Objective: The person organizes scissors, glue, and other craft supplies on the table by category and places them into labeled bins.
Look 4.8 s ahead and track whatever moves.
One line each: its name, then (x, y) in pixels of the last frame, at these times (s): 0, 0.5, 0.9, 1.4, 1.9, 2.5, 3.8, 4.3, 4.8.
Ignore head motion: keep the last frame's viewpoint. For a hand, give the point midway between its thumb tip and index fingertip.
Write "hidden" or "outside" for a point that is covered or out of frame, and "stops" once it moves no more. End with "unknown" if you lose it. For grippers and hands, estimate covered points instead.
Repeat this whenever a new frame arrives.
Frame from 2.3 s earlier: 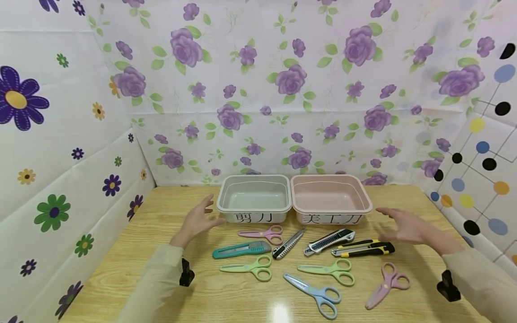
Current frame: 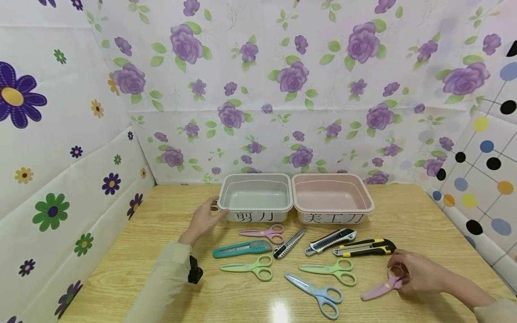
pink scissors: (389, 285) (380, 271) (362, 252) (338, 231) (321, 212) (306, 201) (275, 198) (271, 201) (267, 199)
right hand: (386, 275) (381, 263) (363, 246) (342, 226) (324, 207) (311, 199) (281, 197) (277, 200) (272, 198)

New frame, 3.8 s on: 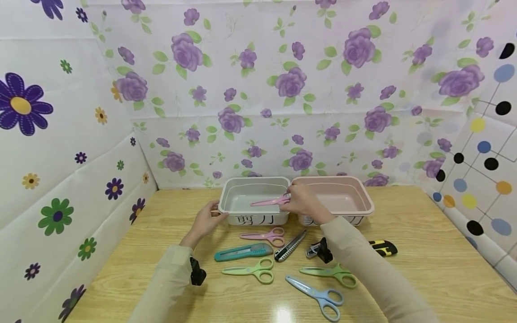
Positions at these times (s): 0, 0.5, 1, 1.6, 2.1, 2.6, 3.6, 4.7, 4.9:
right hand: (281, 200) (277, 202) (273, 201) (267, 195) (276, 196) (292, 203) (324, 243) (336, 272) (336, 273)

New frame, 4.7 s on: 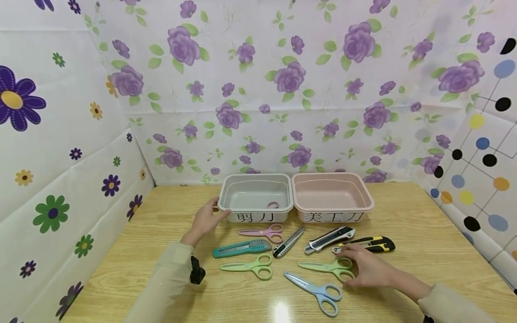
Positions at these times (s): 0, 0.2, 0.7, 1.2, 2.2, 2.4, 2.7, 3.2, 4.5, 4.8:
light green scissors: (330, 268) (330, 268) (332, 267) (329, 265) (312, 218) (307, 212) (301, 208) (291, 202) (276, 202) (275, 201)
right hand: (334, 268) (334, 269) (335, 271) (334, 267) (315, 222) (311, 216) (304, 211) (294, 206) (275, 198) (273, 198)

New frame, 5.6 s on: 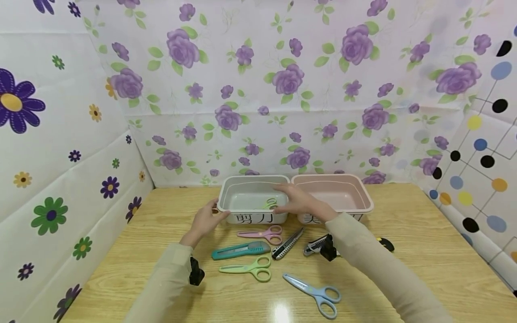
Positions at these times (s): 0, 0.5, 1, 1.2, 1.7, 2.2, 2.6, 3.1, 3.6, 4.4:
light blue scissors: (314, 293) (314, 293) (314, 293) (314, 293) (314, 293) (314, 293) (314, 293) (315, 292) (314, 291) (312, 273)
right hand: (270, 197) (279, 208) (286, 227) (292, 235) (303, 257) (308, 282) (314, 296) (315, 301) (319, 300) (317, 279)

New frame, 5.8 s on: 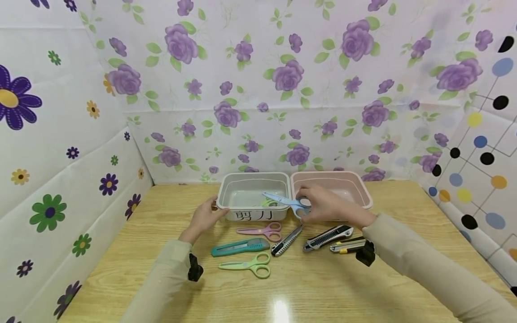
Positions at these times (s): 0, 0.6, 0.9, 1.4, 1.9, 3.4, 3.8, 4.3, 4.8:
light blue scissors: (291, 203) (286, 190) (280, 190) (277, 189) (275, 194) (252, 200) stops
right hand: (295, 209) (289, 196) (284, 194) (280, 194) (277, 196) (265, 198) (267, 201) (269, 209) (266, 237)

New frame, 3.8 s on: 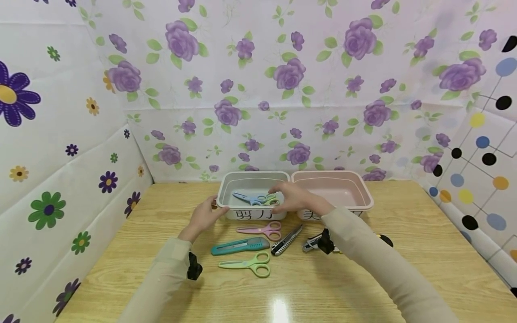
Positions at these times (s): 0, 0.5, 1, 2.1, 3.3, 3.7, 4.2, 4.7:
right hand: (267, 200) (270, 208) (267, 236) (257, 256) (255, 266) (256, 266) (255, 265) (256, 261)

